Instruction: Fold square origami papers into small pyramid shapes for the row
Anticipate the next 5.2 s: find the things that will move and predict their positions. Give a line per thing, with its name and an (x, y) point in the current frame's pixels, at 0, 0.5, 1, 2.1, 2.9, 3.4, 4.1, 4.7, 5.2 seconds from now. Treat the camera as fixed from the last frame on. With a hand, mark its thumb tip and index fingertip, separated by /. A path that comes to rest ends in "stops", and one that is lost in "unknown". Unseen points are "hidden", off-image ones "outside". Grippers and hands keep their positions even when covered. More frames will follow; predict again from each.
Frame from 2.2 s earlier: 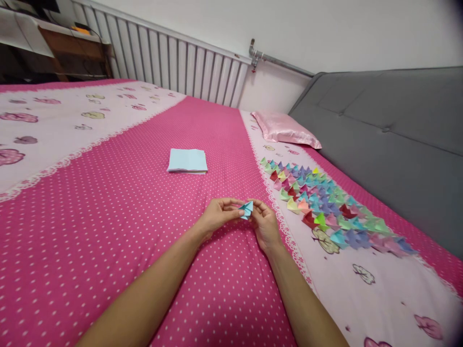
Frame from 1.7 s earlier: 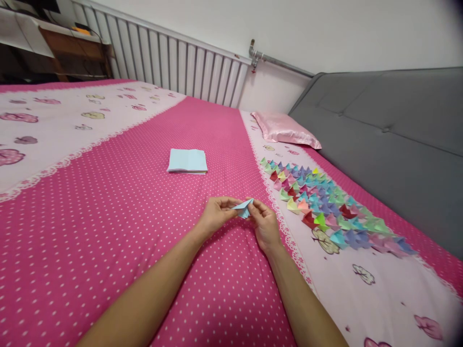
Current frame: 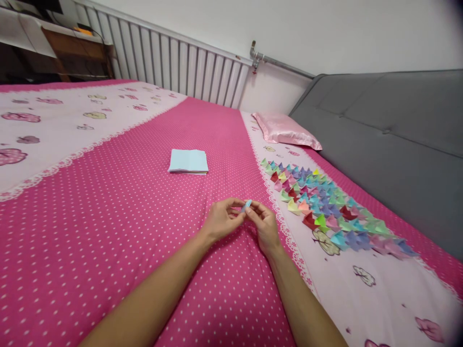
small light blue origami pyramid: (247, 206) (241, 212) (242, 209) (239, 209) (238, 215) stops
left hand: (247, 214)/(248, 206) (237, 213)/(242, 208) (248, 212)/(243, 206) (244, 214)/(241, 214) (236, 211)/(238, 213) (236, 217)/(238, 218) (235, 217)/(238, 217) (236, 217)/(238, 218) (235, 217)/(235, 220)
right hand: (247, 209)/(246, 202) (243, 214)/(242, 206) (253, 212)/(246, 208) (246, 210)/(243, 207) (242, 211)/(240, 210) (240, 218)/(239, 217) (241, 216)/(241, 217) (240, 218)/(240, 218) (239, 220)/(238, 220)

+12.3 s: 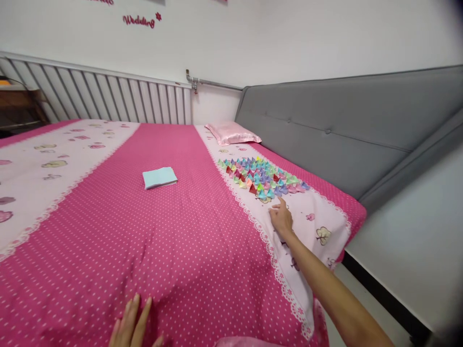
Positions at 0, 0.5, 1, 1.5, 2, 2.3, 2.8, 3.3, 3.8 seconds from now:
pink polka-dot bed sheet: (166, 214) (166, 214) (158, 226) (156, 228) (156, 225) (157, 223) (164, 219) (171, 215) (179, 213)
right hand: (273, 210)/(278, 198) outside/(249, 330) (298, 345)/(280, 335) (289, 296)/(274, 288) (300, 279)/(283, 265) (309, 280)/(290, 265) outside/(276, 332) (331, 234)/(337, 237) (336, 228)/(340, 230)

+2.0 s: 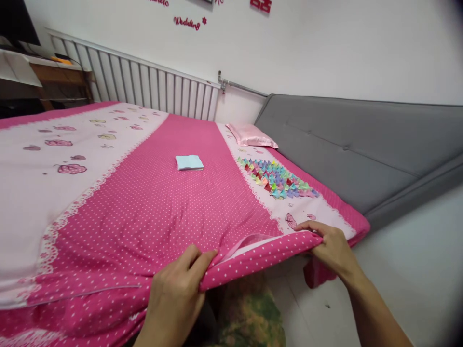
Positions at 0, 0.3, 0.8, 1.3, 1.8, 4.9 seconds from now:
pink polka-dot bed sheet: (188, 196) (188, 195) (190, 194) (193, 194) (201, 193) (203, 193)
right hand: (309, 240)/(296, 232) (316, 241)/(301, 232) (302, 312)/(280, 286) (333, 233)/(338, 238) (338, 231)/(342, 233) (201, 230)/(187, 221)

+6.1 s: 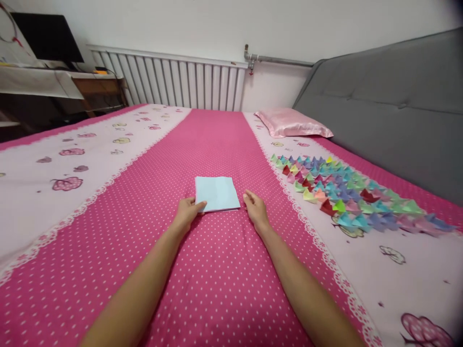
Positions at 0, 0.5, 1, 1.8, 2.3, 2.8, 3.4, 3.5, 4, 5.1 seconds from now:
stack of square origami papers: (217, 194) (216, 195) (215, 196) (215, 195) (215, 195) (216, 198) (215, 199) (216, 196) (189, 179) (176, 188)
light blue square paper sheet: hidden hidden hidden hidden hidden (215, 192) (231, 181) (237, 177) (252, 170) (246, 215)
left hand: (209, 202)/(206, 200) (206, 203)/(203, 197) (212, 212)/(210, 200) (210, 212)/(209, 200) (211, 212)/(210, 201) (213, 210)/(210, 202) (200, 192)/(198, 193) (204, 192)/(203, 196) (186, 187)/(183, 184) (234, 237)/(238, 212)
right hand: (245, 195)/(244, 190) (241, 201)/(233, 198) (240, 202)/(235, 198) (233, 209)/(232, 196) (234, 208)/(232, 196) (235, 204)/(232, 196) (250, 192)/(249, 192) (255, 190)/(255, 192) (263, 190)/(266, 189) (267, 221)/(259, 217)

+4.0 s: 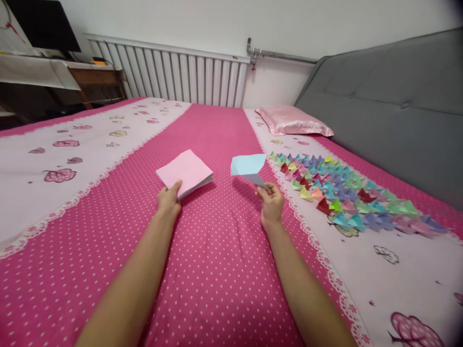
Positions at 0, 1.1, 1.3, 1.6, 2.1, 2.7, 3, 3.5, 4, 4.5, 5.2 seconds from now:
stack of square origami papers: (184, 173) (171, 183) stops
light blue square paper sheet: (248, 167) (241, 211) (241, 204) (243, 204) (240, 209) (237, 215) (235, 213) (235, 212) (236, 212) stops
left hand: (182, 181)/(178, 179) (228, 234)/(233, 209) (230, 224)/(230, 207) (228, 207)/(222, 218) (247, 228)/(246, 212) (238, 235)/(224, 211) (226, 239)/(215, 214) (215, 253)/(207, 222) (217, 252)/(209, 220) (219, 251)/(211, 220) (220, 249)/(210, 219)
right hand: (259, 187)/(262, 186) (262, 218)/(253, 214) (260, 214)/(256, 216) (262, 208)/(268, 219) (248, 224)/(239, 208) (239, 232)/(238, 207) (238, 229)/(243, 203) (240, 223)/(242, 203) (241, 221)/(243, 202) (243, 221)/(242, 203) (248, 215)/(241, 202)

